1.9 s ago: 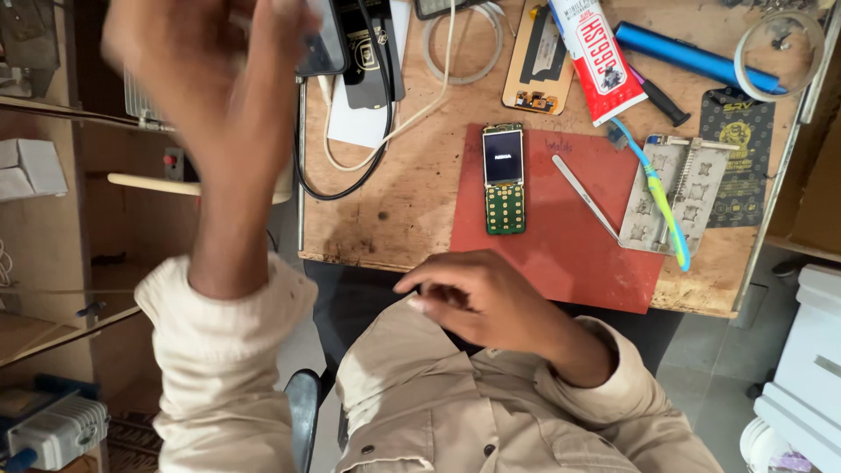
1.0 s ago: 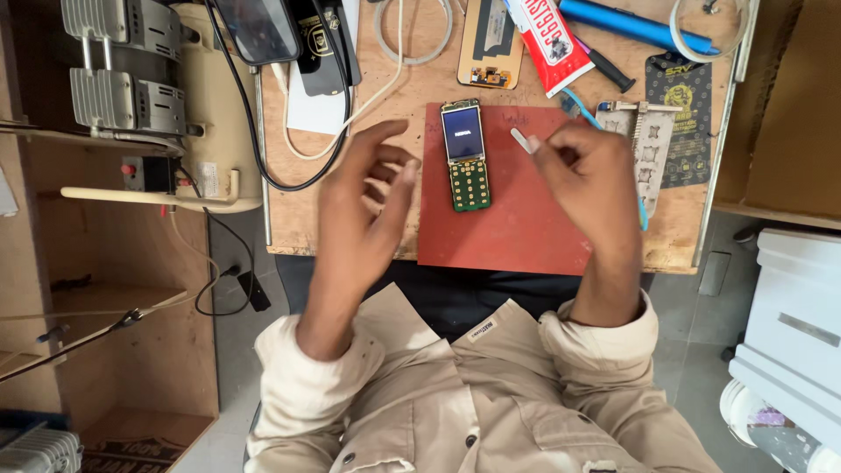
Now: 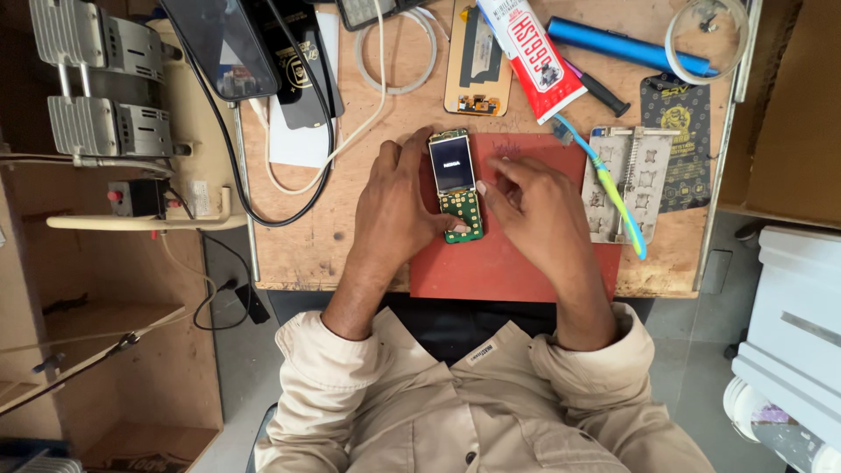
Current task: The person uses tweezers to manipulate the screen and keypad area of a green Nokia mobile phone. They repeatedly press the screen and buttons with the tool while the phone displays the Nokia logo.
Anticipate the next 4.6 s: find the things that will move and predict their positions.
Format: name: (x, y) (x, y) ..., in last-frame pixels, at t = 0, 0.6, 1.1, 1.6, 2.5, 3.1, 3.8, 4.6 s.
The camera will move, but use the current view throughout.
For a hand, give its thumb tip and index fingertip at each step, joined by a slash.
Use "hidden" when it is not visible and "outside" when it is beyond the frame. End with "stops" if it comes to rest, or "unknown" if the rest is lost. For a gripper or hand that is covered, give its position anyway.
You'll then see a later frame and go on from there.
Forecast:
green Nokia phone board with screen: (456, 185) (459, 190) (447, 155) (451, 154) (454, 159) (459, 163) (462, 166) (469, 176)
metal tweezers: (514, 268) (514, 268) (514, 268) (545, 233) (609, 227) (568, 239) (563, 233) (569, 231)
left hand: (459, 231)/(427, 125) (463, 227)/(436, 131) (461, 178)/(445, 144) (464, 176)/(444, 143) (464, 181)/(438, 125) (467, 185)/(431, 120) (467, 189)/(433, 125) (472, 199)/(448, 130)
right hand: (485, 188)/(490, 160) (482, 190)/(488, 153) (522, 172)/(533, 144) (539, 200)/(548, 194) (540, 167)/(547, 152) (513, 177)/(521, 168) (508, 181)/(515, 168) (521, 168)/(530, 157)

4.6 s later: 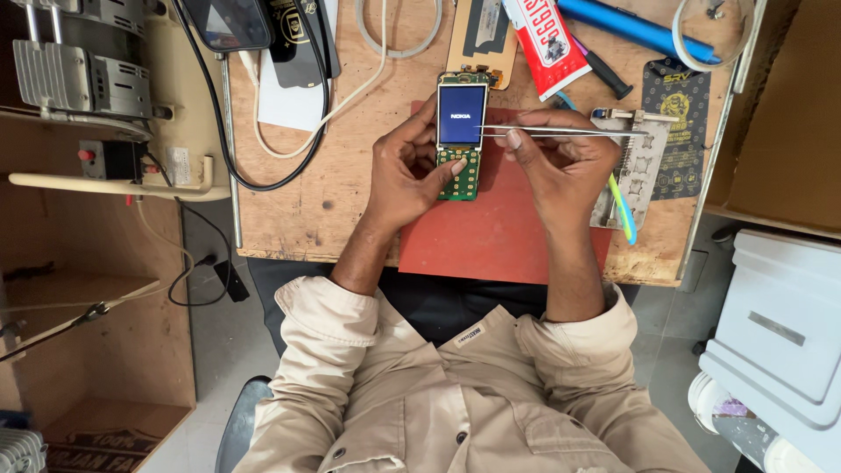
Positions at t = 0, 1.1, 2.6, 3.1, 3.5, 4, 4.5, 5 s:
metal tweezers: (562, 131) (568, 134) (565, 132) (570, 127) (566, 128) (580, 124) stops
right hand: (513, 129)/(523, 118) (519, 132)/(529, 121) (527, 125)/(532, 111) (531, 122)/(536, 110) (536, 122)/(536, 107) (546, 116)/(547, 99) stops

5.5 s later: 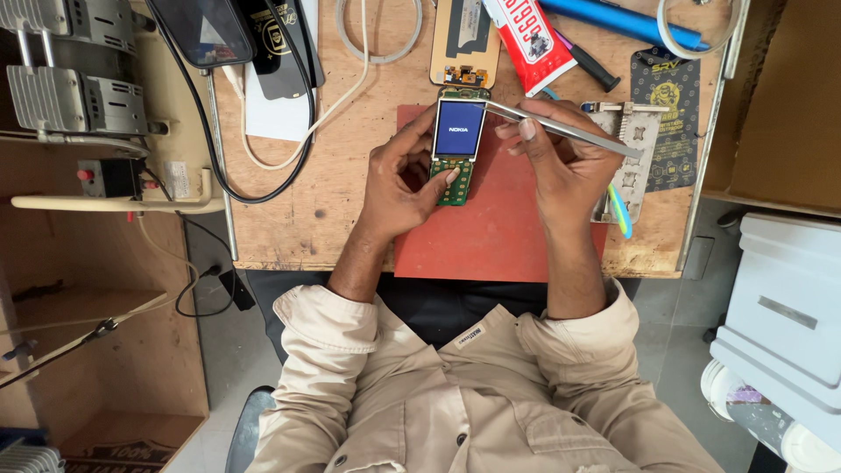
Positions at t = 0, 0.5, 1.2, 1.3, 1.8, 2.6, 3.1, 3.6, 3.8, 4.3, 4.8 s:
right hand: (526, 121)/(529, 100) (526, 121)/(527, 102) (525, 122)/(528, 101) (529, 122)/(531, 101) (525, 124)/(531, 101) (526, 125)/(528, 104) (526, 123)/(529, 103) (532, 122)/(538, 101) (536, 122)/(537, 108) (528, 125)/(532, 112) (530, 131)/(527, 125)

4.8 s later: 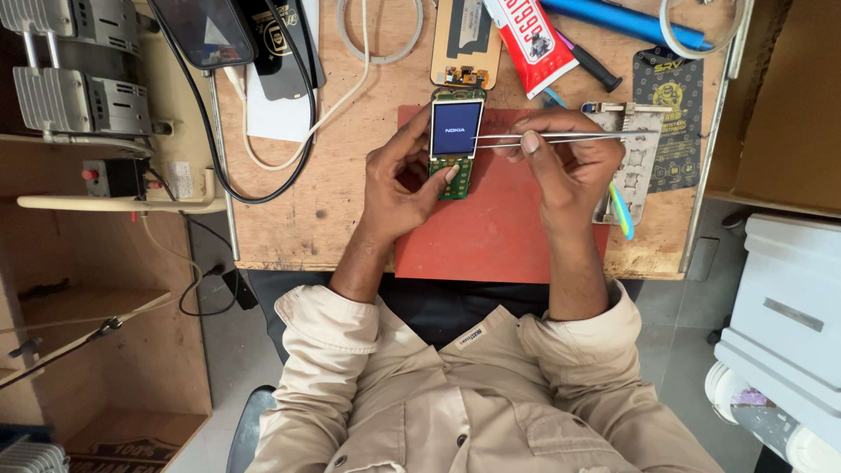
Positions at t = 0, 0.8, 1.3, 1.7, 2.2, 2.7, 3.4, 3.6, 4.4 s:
green Nokia phone board with screen: (453, 143) (459, 140) (465, 152) (463, 156) (461, 160) (461, 161) (455, 157) stops
metal tweezers: (565, 138) (565, 168) (557, 196) (550, 195) (548, 195) (551, 198) (626, 177) stops
left hand: (454, 168)/(432, 99) (470, 176)/(411, 94) (477, 199)/(412, 104) (473, 206)/(411, 116) (472, 208)/(410, 119) (476, 205)/(410, 123) (467, 199)/(411, 124) (463, 197)/(411, 124) (458, 190)/(414, 123)
right hand: (529, 131)/(526, 125) (531, 165)/(536, 159) (521, 190)/(533, 179) (518, 192)/(530, 181) (512, 193)/(523, 184) (514, 197)/(524, 182) (603, 174)/(619, 167) (604, 169)/(622, 164) (599, 168)/(621, 158)

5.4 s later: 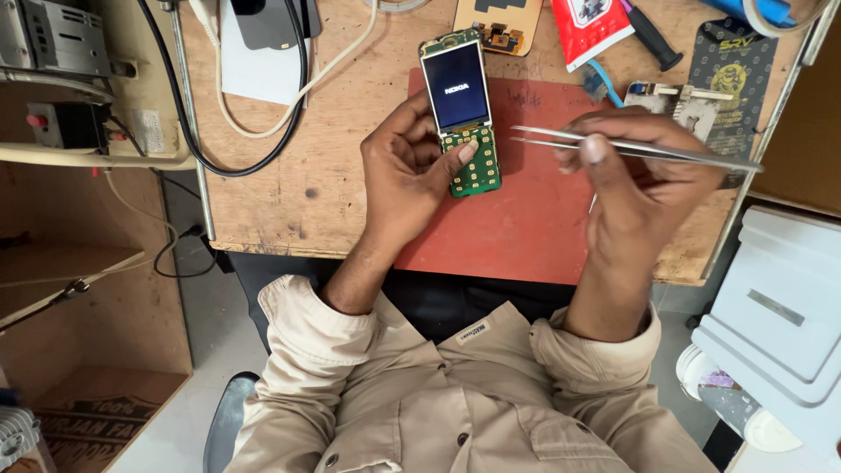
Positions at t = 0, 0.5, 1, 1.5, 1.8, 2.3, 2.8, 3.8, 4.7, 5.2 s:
green Nokia phone board with screen: (461, 114) (455, 112) (457, 110) (446, 105) (448, 106) (443, 98) (444, 100) (457, 104) stops
metal tweezers: (636, 148) (591, 138) (594, 141) (591, 154) (583, 159) (577, 155) (580, 154) (566, 183) (579, 169) (570, 169)
left hand: (469, 146)/(446, 86) (468, 139)/(445, 90) (482, 155)/(455, 98) (466, 139)/(454, 106) (466, 136)/(457, 112) (464, 128)/(449, 100) (466, 133)/(449, 103) (474, 148)/(469, 117) stops
right hand: (592, 136)/(596, 135) (544, 131)/(550, 128) (550, 131)/(550, 137) (541, 147)/(546, 146) (524, 155)/(531, 159) (522, 153)/(531, 158) (529, 148)/(537, 155) (506, 165)/(520, 160) (521, 150)/(540, 141) (513, 148)/(534, 139)

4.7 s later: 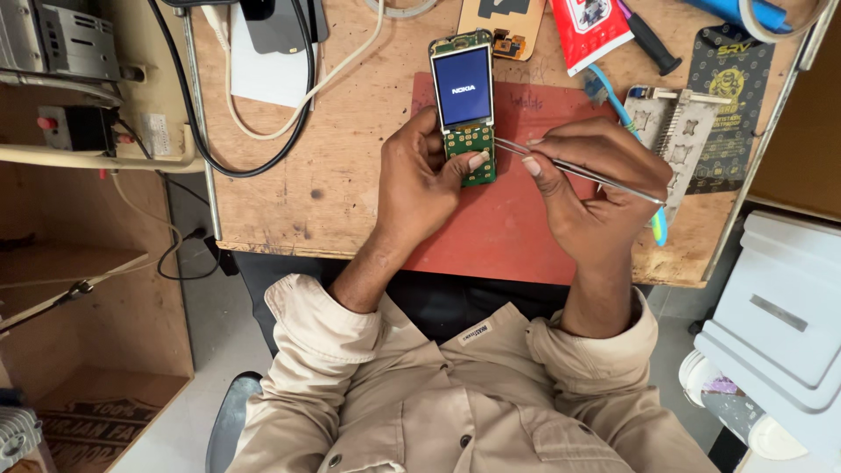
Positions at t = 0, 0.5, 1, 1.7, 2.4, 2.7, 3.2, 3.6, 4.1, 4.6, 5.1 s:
green Nokia phone board with screen: (465, 110) (464, 109) (464, 110) (482, 123) (471, 121) stops
metal tweezers: (580, 171) (570, 171) (565, 171) (585, 144) (580, 145) (580, 143) (578, 143) (577, 142) (574, 144) stops
left hand: (481, 154)/(473, 125) (480, 153)/(472, 124) (482, 152)/(471, 124) (479, 163)/(466, 143) (251, 54)/outside (217, 32)/outside (141, 47)/outside (196, 42)/outside (176, 34)/outside (169, 35)/outside (186, 46)/outside
right hand: (521, 153)/(540, 143) (514, 150)/(535, 142) (515, 150)/(531, 149) (542, 136)/(568, 165) (540, 136)/(561, 171) (537, 136)/(559, 166) stops

